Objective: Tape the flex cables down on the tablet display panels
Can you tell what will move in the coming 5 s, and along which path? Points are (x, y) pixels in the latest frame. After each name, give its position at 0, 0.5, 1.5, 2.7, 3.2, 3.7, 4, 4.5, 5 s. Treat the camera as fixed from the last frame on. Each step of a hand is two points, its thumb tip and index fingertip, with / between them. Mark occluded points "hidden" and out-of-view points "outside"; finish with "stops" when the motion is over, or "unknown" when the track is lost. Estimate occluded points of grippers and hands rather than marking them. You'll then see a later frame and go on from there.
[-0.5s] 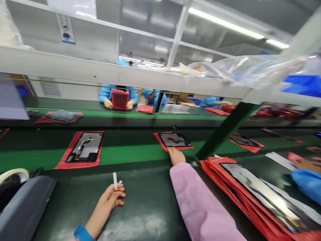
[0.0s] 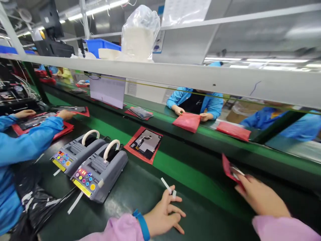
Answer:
tablet display panel: (246, 205) (176, 187) outside outside stops
red bubble-wrap sleeve: (228, 199) (151, 175) outside outside stops
white tape strip: (166, 185) (161, 182) (152, 177) (168, 192) (176, 226) (167, 227) (167, 228) (166, 227) (167, 230)
white tape strip: (174, 195) (168, 190) (158, 181) (174, 200) hidden hidden hidden hidden (170, 213)

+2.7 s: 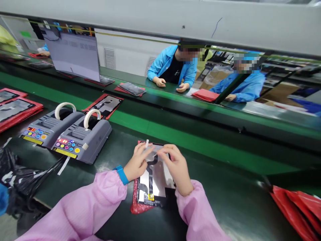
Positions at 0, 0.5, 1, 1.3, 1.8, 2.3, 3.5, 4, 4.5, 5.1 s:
tablet display panel: (156, 175) (156, 175) (156, 175) (156, 175) (156, 175) (156, 175) (156, 175) (157, 170) (165, 107) (148, 118)
red bubble-wrap sleeve: (150, 178) (150, 178) (150, 178) (150, 178) (150, 178) (150, 178) (150, 178) (153, 170) (158, 114) (143, 120)
white tape strip: (147, 144) (153, 164) (148, 167) (148, 167) (147, 167) (146, 167) hidden hidden hidden hidden
white tape strip: (152, 148) hidden hidden hidden hidden (149, 157) (154, 157) (153, 154) hidden hidden
left hand: (143, 161)/(157, 150) (147, 188)/(153, 178) (146, 187)/(154, 177) (146, 187)/(153, 177) (142, 180)/(148, 175) (138, 167)/(144, 172) (150, 170)/(154, 162) (148, 162)/(150, 152) (134, 146)/(137, 143) (138, 147)/(140, 146)
right hand: (159, 152)/(159, 154) (153, 162)/(155, 167) (146, 166)/(148, 168) (145, 167)/(148, 169) (146, 159)/(152, 147) (151, 156)/(152, 159) (172, 159)/(178, 164) (167, 164)/(166, 162) (176, 108)/(172, 108) (149, 144)/(149, 141)

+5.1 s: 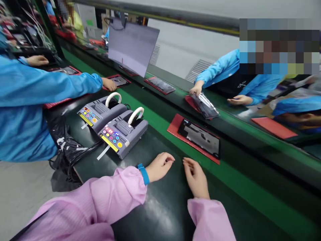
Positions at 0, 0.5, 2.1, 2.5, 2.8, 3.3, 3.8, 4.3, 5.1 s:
tablet display panel: outside outside outside outside outside outside outside (298, 202) (193, 185)
red bubble-wrap sleeve: outside outside outside outside outside outside outside (297, 207) (189, 194)
white tape strip: (103, 153) (103, 153) hidden (103, 151) (102, 149) (133, 158) (167, 167) (201, 176) (166, 141)
white tape strip: (84, 126) hidden hidden hidden hidden hidden hidden (189, 180) (165, 155)
left hand: (172, 161)/(174, 161) (106, 175)/(118, 171) unknown
right hand: (185, 163)/(184, 158) (177, 177)/(173, 168) (177, 177)/(173, 167) (179, 179)/(173, 169) (177, 177)/(172, 167) (177, 177)/(172, 168) (298, 237)/(286, 218) (297, 222)/(283, 208) (208, 191)/(210, 185)

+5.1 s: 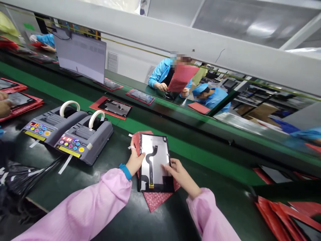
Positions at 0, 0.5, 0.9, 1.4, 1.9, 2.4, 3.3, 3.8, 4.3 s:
tablet display panel: (156, 163) (171, 182) (155, 183) stops
red bubble-wrap sleeve: (155, 171) (152, 191) (154, 187) stops
white tape strip: (130, 135) (138, 137) (149, 146) (155, 157) (150, 171) (149, 171) hidden hidden hidden
white tape strip: (131, 147) (134, 148) (138, 146) (140, 143) (142, 139) (146, 142) (154, 153) (152, 161) (156, 164)
left hand: (146, 151)/(134, 137) (147, 156)/(138, 138) (140, 154)/(147, 146) (148, 167)/(160, 167) (138, 154)/(142, 142) (139, 156)/(146, 143) (148, 179)/(152, 154) (142, 165)/(152, 162) (151, 175)/(157, 171)
right hand: (166, 163)/(168, 159) (183, 182)/(182, 174) (174, 176)/(180, 166) (158, 157)/(158, 160) (147, 174)/(149, 173) (147, 172)/(150, 172) (147, 162)/(155, 155) (156, 160)/(157, 163) (156, 161)/(158, 166)

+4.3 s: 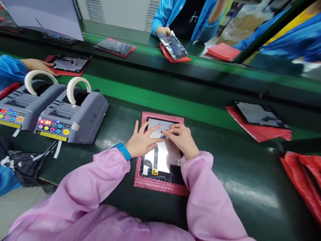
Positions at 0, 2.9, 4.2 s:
tablet display panel: (261, 114) (152, 152) (179, 142)
red bubble-wrap sleeve: (258, 123) (157, 149) (158, 158)
right hand: (162, 131)/(164, 135) (176, 134)/(172, 131) (198, 147)/(193, 141)

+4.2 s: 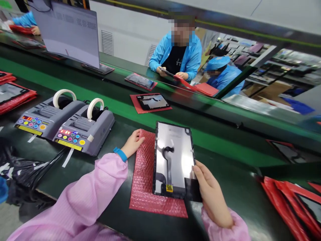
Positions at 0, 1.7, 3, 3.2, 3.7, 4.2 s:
tablet display panel: (176, 161) (156, 171) stops
white tape strip: (68, 157) hidden (177, 178) (171, 173) (150, 164) (149, 162)
left hand: (145, 138)/(143, 131) (26, 136)/(32, 143) (146, 171)/(151, 169) (144, 163)/(152, 160) (142, 160)/(149, 155) (151, 165)/(150, 152)
right hand: (192, 166)/(188, 161) (182, 167)/(181, 165) (181, 179)/(178, 181) (174, 172)/(173, 174) (151, 161)/(151, 164) (150, 160)/(150, 162)

